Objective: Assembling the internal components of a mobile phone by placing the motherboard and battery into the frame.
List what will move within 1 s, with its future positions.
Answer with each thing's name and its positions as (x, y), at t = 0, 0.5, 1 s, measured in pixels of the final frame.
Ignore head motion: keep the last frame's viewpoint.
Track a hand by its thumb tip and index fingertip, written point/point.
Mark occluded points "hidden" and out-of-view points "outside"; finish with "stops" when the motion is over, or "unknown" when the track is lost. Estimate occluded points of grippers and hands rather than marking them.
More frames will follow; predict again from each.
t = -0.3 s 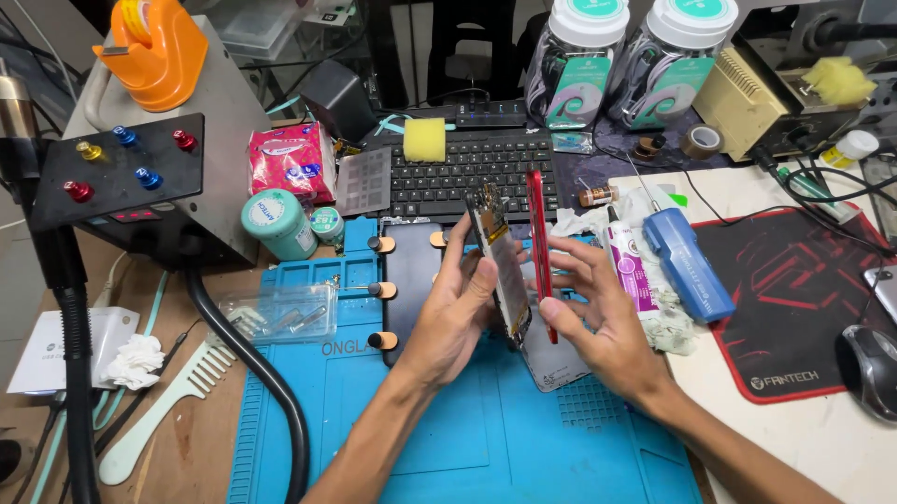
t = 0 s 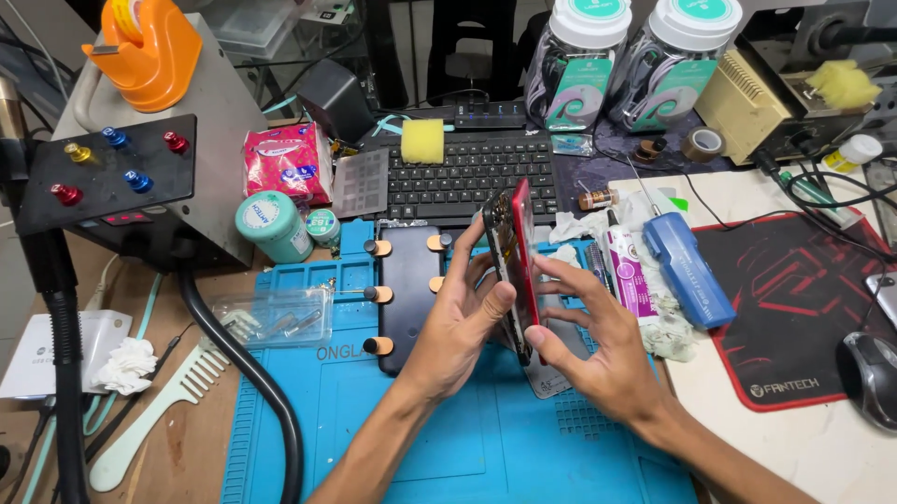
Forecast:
red phone frame: (526, 266) (513, 274) (518, 284)
left hand: (506, 284)/(486, 215) (511, 291)/(497, 216) (507, 285)/(511, 227)

